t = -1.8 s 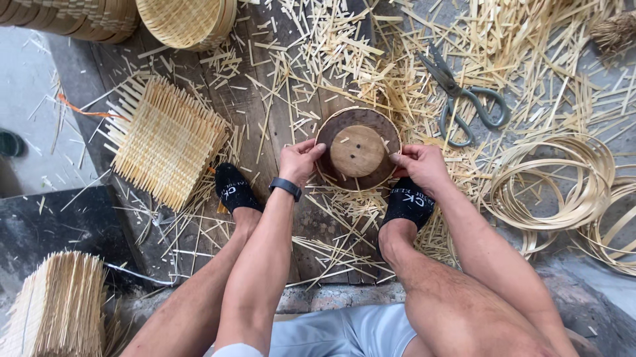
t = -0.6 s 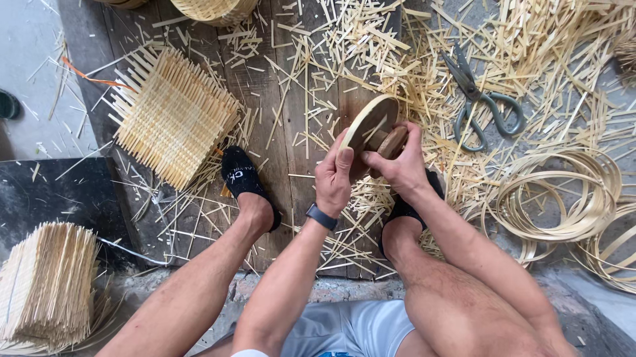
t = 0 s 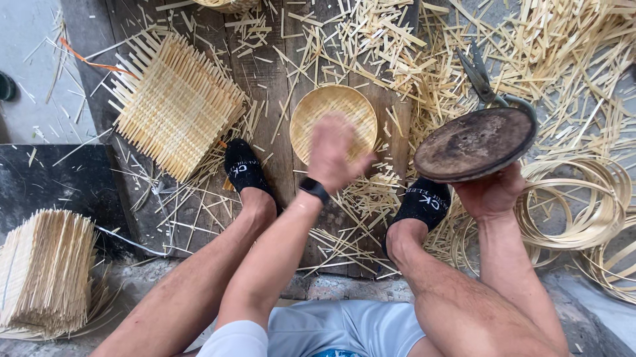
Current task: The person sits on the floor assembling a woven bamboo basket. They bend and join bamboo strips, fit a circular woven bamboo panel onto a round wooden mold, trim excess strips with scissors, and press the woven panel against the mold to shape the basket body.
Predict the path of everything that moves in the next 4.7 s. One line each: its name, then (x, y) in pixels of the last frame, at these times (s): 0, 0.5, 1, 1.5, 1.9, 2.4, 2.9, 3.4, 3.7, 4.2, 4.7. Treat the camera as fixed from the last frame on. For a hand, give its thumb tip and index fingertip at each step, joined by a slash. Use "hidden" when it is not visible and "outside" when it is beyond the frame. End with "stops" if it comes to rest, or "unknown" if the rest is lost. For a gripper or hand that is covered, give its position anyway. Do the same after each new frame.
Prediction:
round dark wooden mold: (473, 145) (459, 153) (457, 159) (381, 124) (369, 120) hidden hidden hidden hidden hidden hidden
shallow round bamboo basket: (333, 126) outside outside outside stops
woven bamboo panel: (180, 105) (180, 105) (180, 105) (184, 89) (123, 78) (362, 126) (354, 135) (361, 137) stops
thin bamboo hoop: hidden hidden hidden hidden hidden hidden hidden (562, 215) (524, 232) (462, 246) (398, 185)
left hand: (360, 151)/(345, 119) (260, 29)/(277, 14) outside (222, 141)/(181, 102) (140, 111)/(127, 94) (360, 174)/(368, 159) (312, 147)/(306, 137) (254, 133)/(233, 122) (392, 123)/(393, 110) (380, 127)/(384, 183) (343, 118)/(351, 134)
right hand: (516, 154)/(478, 126) (493, 163)/(468, 136) (494, 165)/(468, 146) (410, 129)/(402, 124) (403, 148)/(397, 144) (404, 132)/(408, 123) (402, 146)/(409, 140) (611, 220)/(624, 217) (565, 182)/(571, 176) (393, 169)/(410, 165) (465, 129)/(443, 145)

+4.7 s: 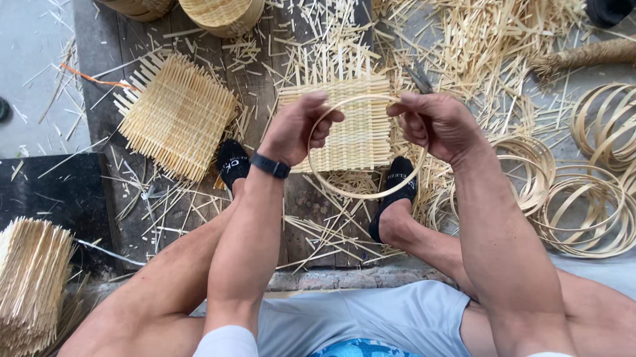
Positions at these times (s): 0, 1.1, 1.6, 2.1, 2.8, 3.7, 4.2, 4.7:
large metal scissors: (423, 85) (423, 85) (423, 85) (423, 85) (423, 85) (423, 85) (423, 85) (440, 114)
woven bamboo panel: (338, 126) (338, 126) (338, 126) (338, 126) (335, 124) (349, 112) (339, 135) (367, 109)
thin bamboo hoop: (368, 146) (346, 132) (337, 130) (336, 129) (338, 132) (345, 134) (336, 146) (354, 115)
left hand: (322, 95)/(329, 110) (296, 105)/(304, 120) (298, 130)/(295, 125) (299, 129)/(294, 123) (301, 131)/(297, 126) (331, 102)/(333, 100) (327, 103)/(326, 107) (345, 131)/(324, 123)
right hand: (410, 93)/(397, 110) (395, 96)/(393, 116) (373, 121)/(371, 110) (373, 120)/(376, 111) (374, 124)/(377, 117) (329, 157)/(324, 137) (343, 103)/(343, 108) (462, 128)/(472, 134)

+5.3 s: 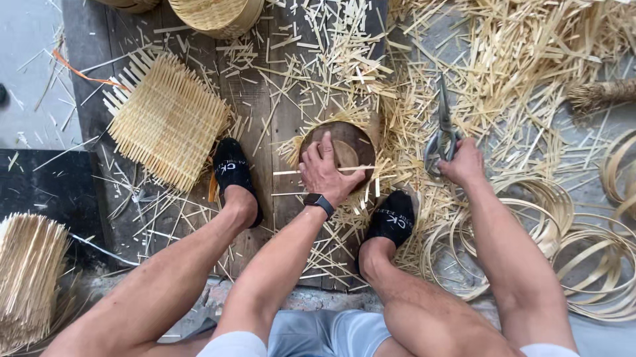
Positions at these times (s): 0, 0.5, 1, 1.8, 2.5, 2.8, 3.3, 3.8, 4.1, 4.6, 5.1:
large metal scissors: (444, 134) (431, 168) (407, 147) (407, 142) (409, 148) (422, 144) (415, 143) (414, 147) (412, 156) (412, 146) (400, 141)
left hand: (362, 168)/(324, 128) (354, 198)/(371, 143) (360, 186)/(352, 135) (362, 177)/(333, 131) (362, 183)/(353, 132) (371, 172)/(354, 118) (367, 187)/(379, 138) (373, 182)/(356, 132) (378, 180)/(341, 132) (366, 187)/(357, 137) (363, 186)/(361, 136)
right hand: (440, 161)/(461, 143) (420, 175)/(444, 165) (420, 154)/(439, 150) (412, 162)/(440, 143) (420, 159)/(439, 153) (429, 144)/(434, 145) (430, 154)/(438, 139) (420, 166)/(442, 142) (429, 163)/(437, 163) (417, 156)/(436, 148) (422, 157)/(436, 144)

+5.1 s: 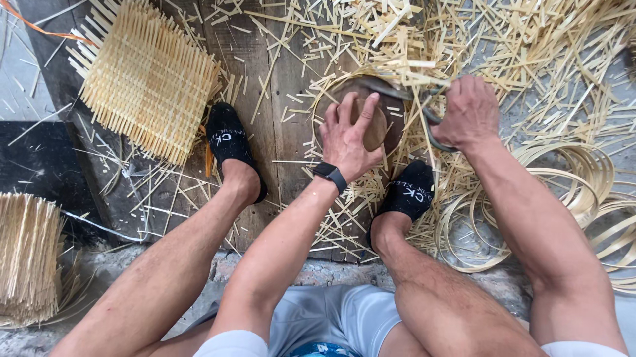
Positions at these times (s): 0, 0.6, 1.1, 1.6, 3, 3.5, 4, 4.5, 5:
round dark wooden mold: (359, 121) (355, 119) (355, 122) (367, 123) (388, 116) (449, 132) (381, 121) (369, 134) (373, 127)
large metal scissors: (420, 97) (428, 94) (483, 67) stops
woven bamboo panel: (358, 120) (354, 118) (354, 121) (364, 121) (379, 105) (329, 102) (309, 17) outside outside
thin bamboo hoop: (358, 120) (354, 118) (354, 121) (364, 121) (381, 108) (329, 102) (309, 17) outside outside
left hand: (377, 153)/(377, 94) (374, 154)/(377, 99) (347, 80)/(336, 69) (373, 69)/(366, 70) (354, 136)/(349, 108) (304, 92)/(276, 78) (300, 90)/(314, 77) outside outside
right hand: (445, 117)/(463, 101) (441, 110)/(463, 92) (455, 112)/(504, 81) (402, 105)/(404, 107) (373, 140)/(412, 102) (481, 146)/(460, 125) (400, 130)/(394, 119) (418, 139)/(393, 146) (403, 138)/(388, 148)

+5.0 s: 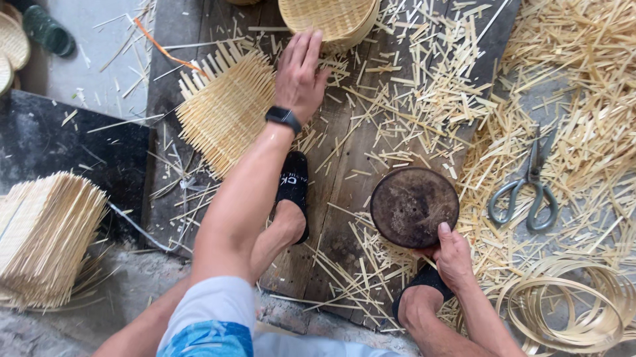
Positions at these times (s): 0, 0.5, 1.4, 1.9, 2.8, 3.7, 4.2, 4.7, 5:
round dark wooden mold: (414, 207) (400, 184) hidden hidden hidden hidden hidden hidden hidden
woven bamboo panel: (231, 111) (242, 104) (401, 197) (405, 204) stops
thin bamboo hoop: hidden hidden hidden hidden (546, 279) (432, 298) (435, 318) (425, 199) (415, 215)
left hand: (329, 66)/(319, 20) (250, 153)/(248, 146) (351, 188)/(345, 177) (306, 180)/(290, 163) (464, 204)/(493, 221) (414, 175)/(427, 219) (404, 171)/(394, 223) (337, 145)/(356, 166) (373, 144)/(369, 174)
right hand: (443, 225)/(424, 229) (416, 222)/(400, 231) (431, 210)/(439, 200) outside outside/(531, 355) (421, 251)/(428, 240) (418, 240)/(423, 241) (546, 197)/(504, 205) (508, 182)/(484, 216)

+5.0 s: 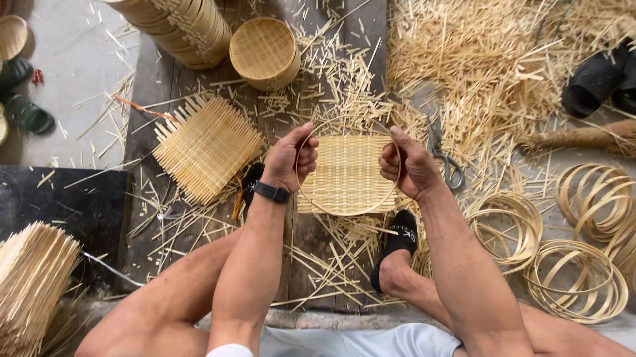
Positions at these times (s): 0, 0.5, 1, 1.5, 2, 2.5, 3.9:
thin bamboo hoop: (349, 168) (350, 181) (348, 171) (342, 172) (346, 180) (343, 180) (353, 181)
left hand: (308, 125)/(310, 145) (309, 142)/(302, 163) (305, 142)/(307, 156) (300, 138)/(309, 152) (312, 177)/(309, 167) (309, 178)/(304, 174) (346, 154)/(346, 146)
right hand: (397, 129)/(392, 155) (376, 147)/(368, 140) (392, 146)/(378, 147) (389, 152)/(378, 154) (380, 177)/(380, 168) (377, 177)/(379, 171) (324, 225)/(325, 185)

